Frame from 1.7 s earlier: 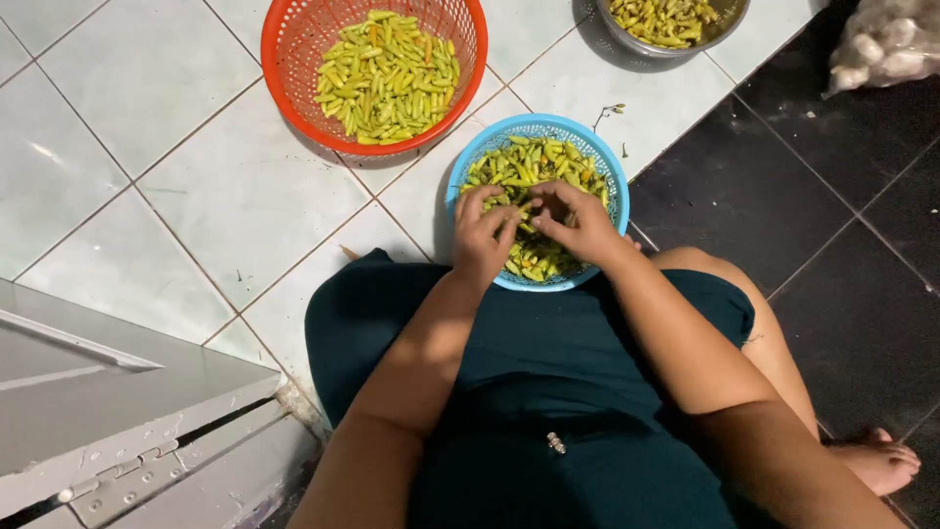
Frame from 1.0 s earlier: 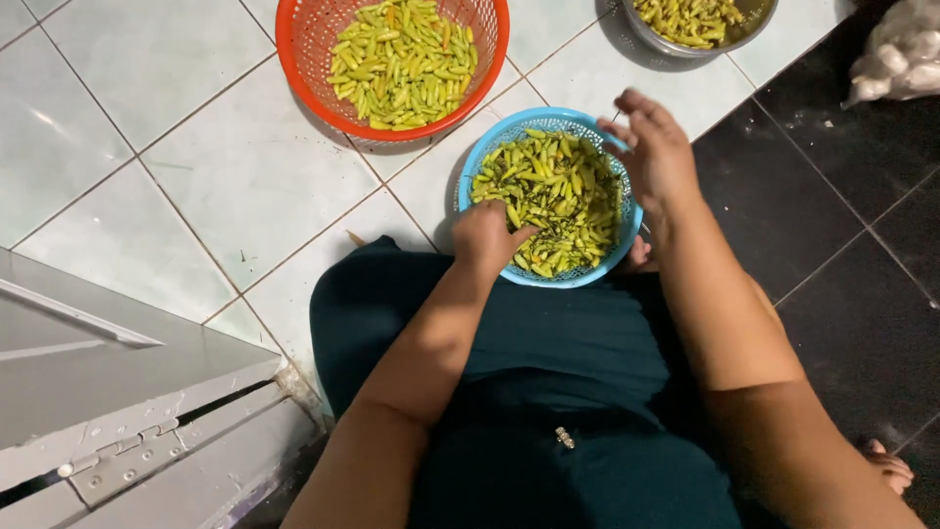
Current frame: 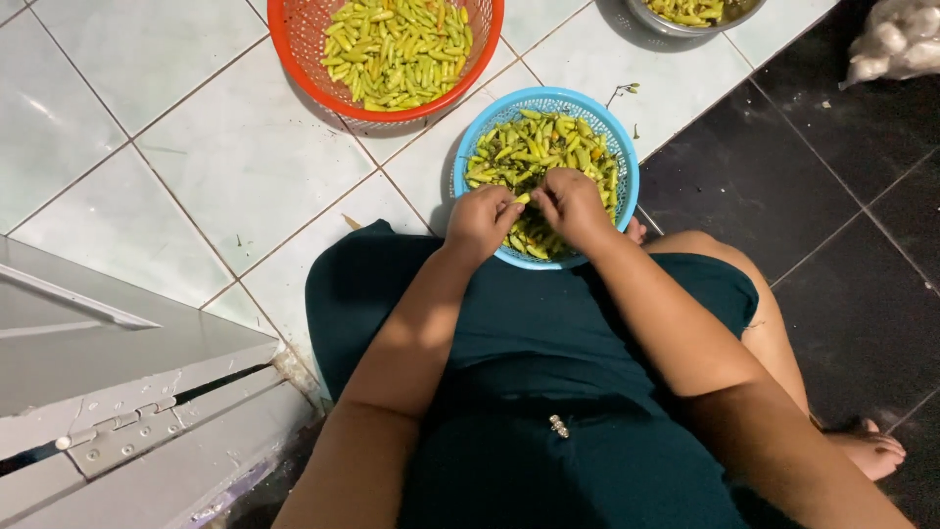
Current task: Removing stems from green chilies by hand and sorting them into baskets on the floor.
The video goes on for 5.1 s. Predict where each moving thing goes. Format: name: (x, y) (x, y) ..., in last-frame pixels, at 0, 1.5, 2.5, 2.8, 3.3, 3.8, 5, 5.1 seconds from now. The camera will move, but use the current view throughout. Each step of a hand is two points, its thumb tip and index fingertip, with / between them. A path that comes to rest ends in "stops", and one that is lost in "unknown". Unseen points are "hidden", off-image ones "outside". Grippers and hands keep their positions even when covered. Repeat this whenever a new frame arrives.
handful of green chilies: (521, 198) (508, 209) (473, 185) (498, 194) (514, 213) (508, 208) (500, 207) (501, 205)
left hand: (520, 205)/(514, 201) (524, 201)/(514, 195) (494, 183)/(496, 183) (523, 193)/(519, 189) (536, 213)/(529, 200) (538, 214)/(538, 210) (537, 207)/(526, 219) (534, 204)/(527, 216)
right hand: (535, 192)/(544, 197) (536, 201)/(542, 206) (532, 188)/(541, 177) (528, 204)/(537, 191) (534, 207)/(537, 202) (540, 200)/(544, 202) (536, 225)/(538, 214) (539, 226)/(546, 217)

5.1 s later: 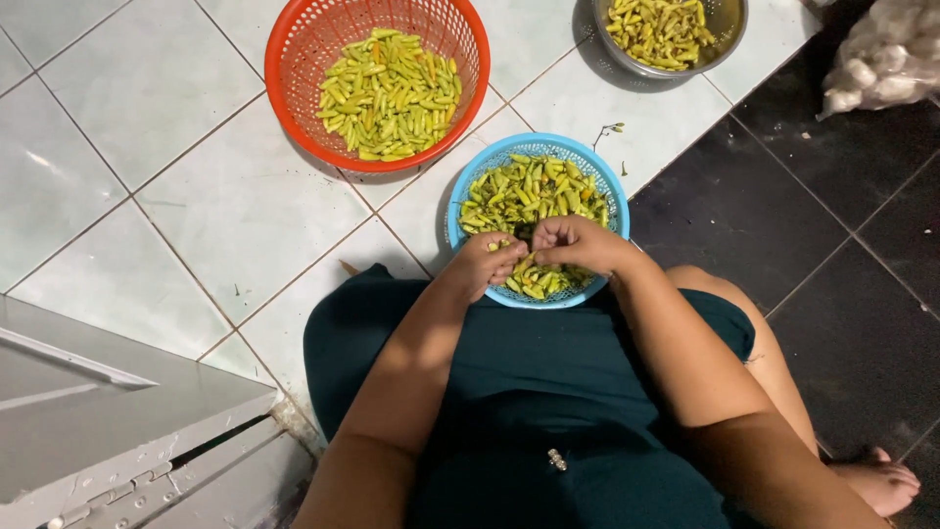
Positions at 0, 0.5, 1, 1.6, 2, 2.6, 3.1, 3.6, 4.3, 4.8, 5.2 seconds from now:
handful of green chilies: (495, 245) (489, 242) (490, 230) (484, 231) (469, 230) (485, 233) (484, 233) (480, 242) (481, 238) (483, 230) (491, 237)
left hand: (527, 243)/(520, 255) (496, 218)/(507, 221) (515, 224)/(514, 226) (507, 224)/(509, 230) (481, 213)/(483, 219) (502, 221)/(504, 217) (509, 225)/(511, 226) (490, 217)/(493, 219) (500, 221)/(504, 220) stops
right hand: (533, 264)/(539, 256) (549, 195)/(548, 187) (521, 231)/(524, 222) (525, 222)/(535, 227) (564, 212)/(567, 201) (533, 227)/(542, 218) (529, 233)/(535, 226) (555, 209)/(558, 181) (524, 228)/(529, 220) (524, 218)/(534, 220) (529, 219)/(539, 216)

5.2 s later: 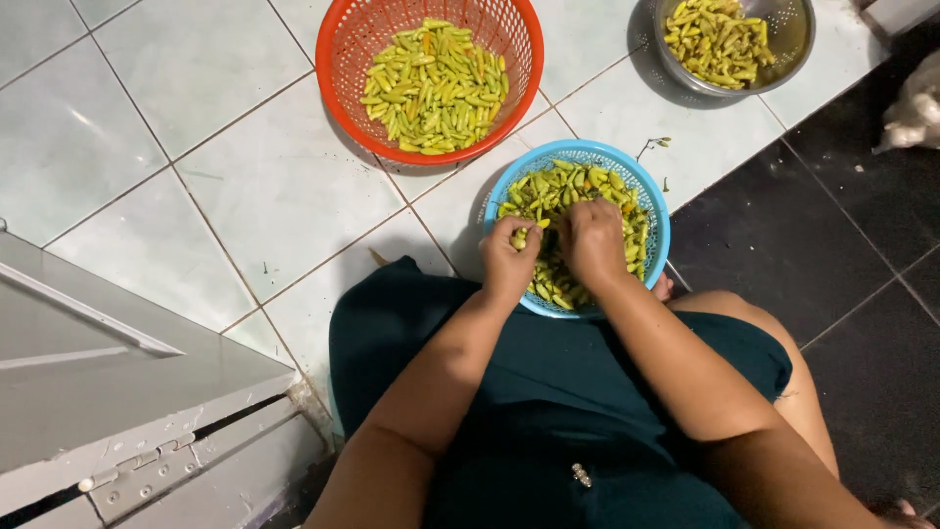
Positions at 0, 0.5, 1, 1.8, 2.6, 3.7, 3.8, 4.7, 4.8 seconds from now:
left hand: (534, 224)/(532, 224) (513, 210)/(517, 224) (548, 233)/(553, 239) (520, 222)/(518, 224) (551, 239)/(553, 242) (510, 219)/(511, 224) (510, 217)/(509, 220) (539, 234)/(538, 234) (533, 231)/(530, 232)
right hand: (559, 224)/(571, 222) (564, 222)/(574, 219) (562, 230)/(568, 231) (566, 240)/(573, 230) (569, 220)/(567, 225) (547, 241)/(560, 227) (538, 251)/(553, 236) (565, 223)/(575, 232) (574, 218)/(583, 220)

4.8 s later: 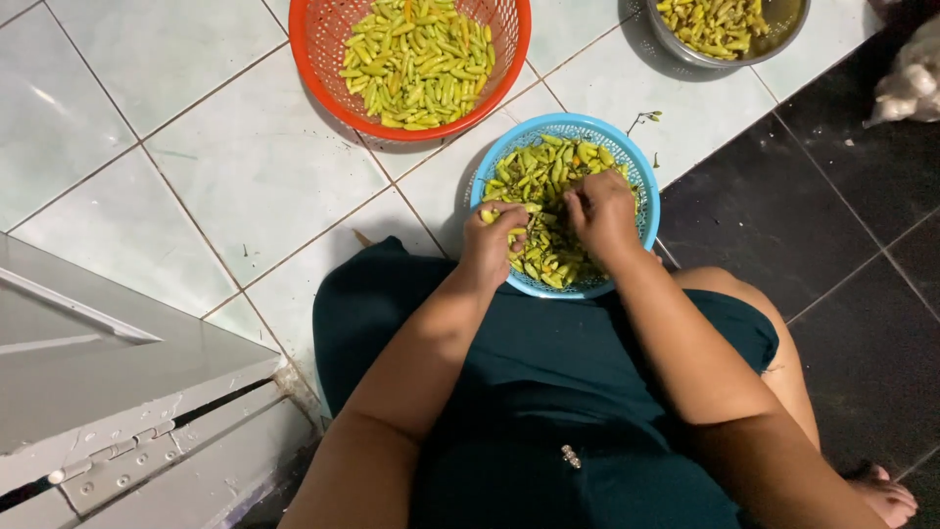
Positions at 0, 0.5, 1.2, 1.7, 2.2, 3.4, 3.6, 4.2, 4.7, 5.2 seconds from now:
left hand: (524, 209)/(521, 209) (514, 202)/(513, 205) (525, 207)/(524, 209) (526, 206)/(520, 215) (519, 208)/(522, 212) (535, 215)/(536, 207) (530, 209)/(535, 199) (520, 203)/(524, 195) (419, 78)/(399, 74) (506, 189)/(502, 173)
right hand: (567, 195)/(577, 196) (557, 231)/(565, 212) (546, 218)/(557, 216) (546, 201)/(563, 213) (525, 218)/(530, 194) (544, 217)/(547, 212) (552, 215)/(554, 228) (566, 193)/(578, 216) (542, 211)/(542, 193) (529, 199)/(540, 192)

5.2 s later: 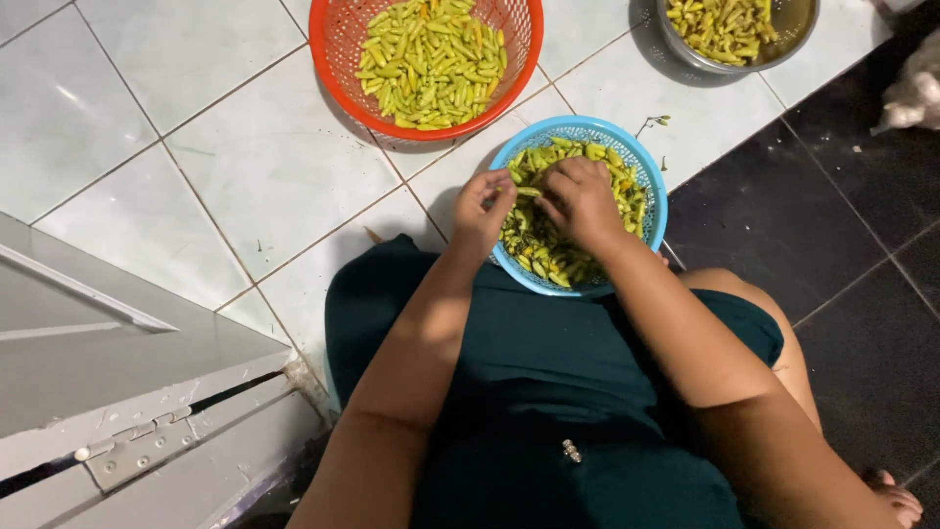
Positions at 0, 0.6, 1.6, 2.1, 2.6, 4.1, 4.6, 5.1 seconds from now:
handful of green and orange chilies: (529, 191) (533, 202) (495, 200) (514, 216) (496, 216) (515, 199) (505, 207) (531, 212)
left hand: (514, 188)/(510, 172) (533, 205)/(538, 197) (503, 187)/(507, 192) (542, 218)/(541, 216) (504, 193)/(505, 193) (520, 198)/(520, 204) (509, 184)/(520, 180) (543, 219)/(544, 223)
right hand: (537, 198)/(548, 191) (555, 202)/(559, 205) (517, 222)/(523, 217) (552, 210)/(554, 208) (562, 186)/(551, 164) (558, 166)/(566, 164) (552, 186)/(555, 180) (552, 205)/(564, 216)

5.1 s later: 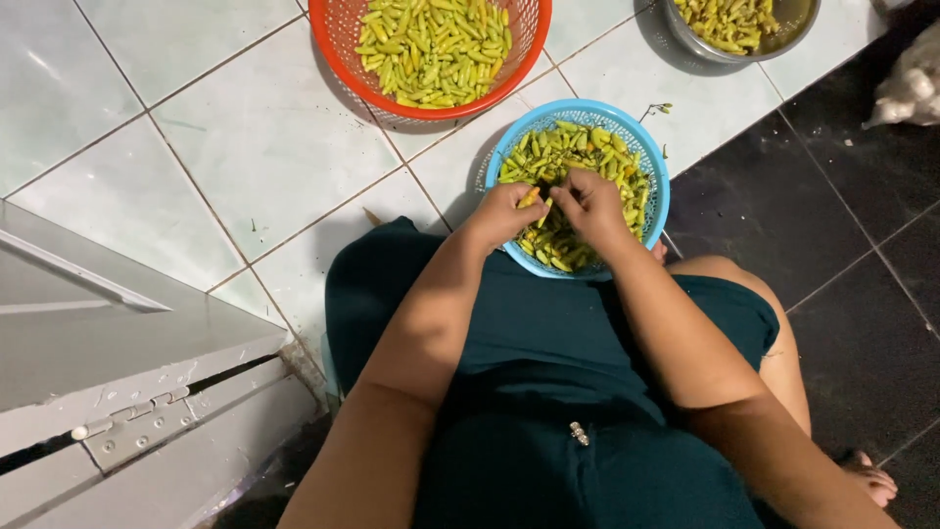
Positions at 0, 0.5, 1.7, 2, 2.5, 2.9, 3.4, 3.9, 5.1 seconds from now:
handful of green and orange chilies: (530, 198) (504, 196) (523, 186) (501, 190) (521, 200) (525, 202) (508, 184) (516, 189) (515, 198)
left hand: (542, 206)/(543, 210) (509, 175)/(513, 174) (540, 194)/(542, 185) (511, 176)/(518, 167) (547, 185)/(546, 186) (548, 193)/(543, 197) (524, 181)/(526, 179) (526, 167)/(528, 170) (517, 177)/(512, 173)
right hand: (553, 191)/(565, 202) (532, 172)/(538, 162) (571, 189)/(578, 194) (573, 169)/(569, 142) (564, 197)/(574, 197) (561, 205)/(568, 203) (566, 175)/(577, 166) (554, 159)/(557, 145) (550, 154)/(555, 152)

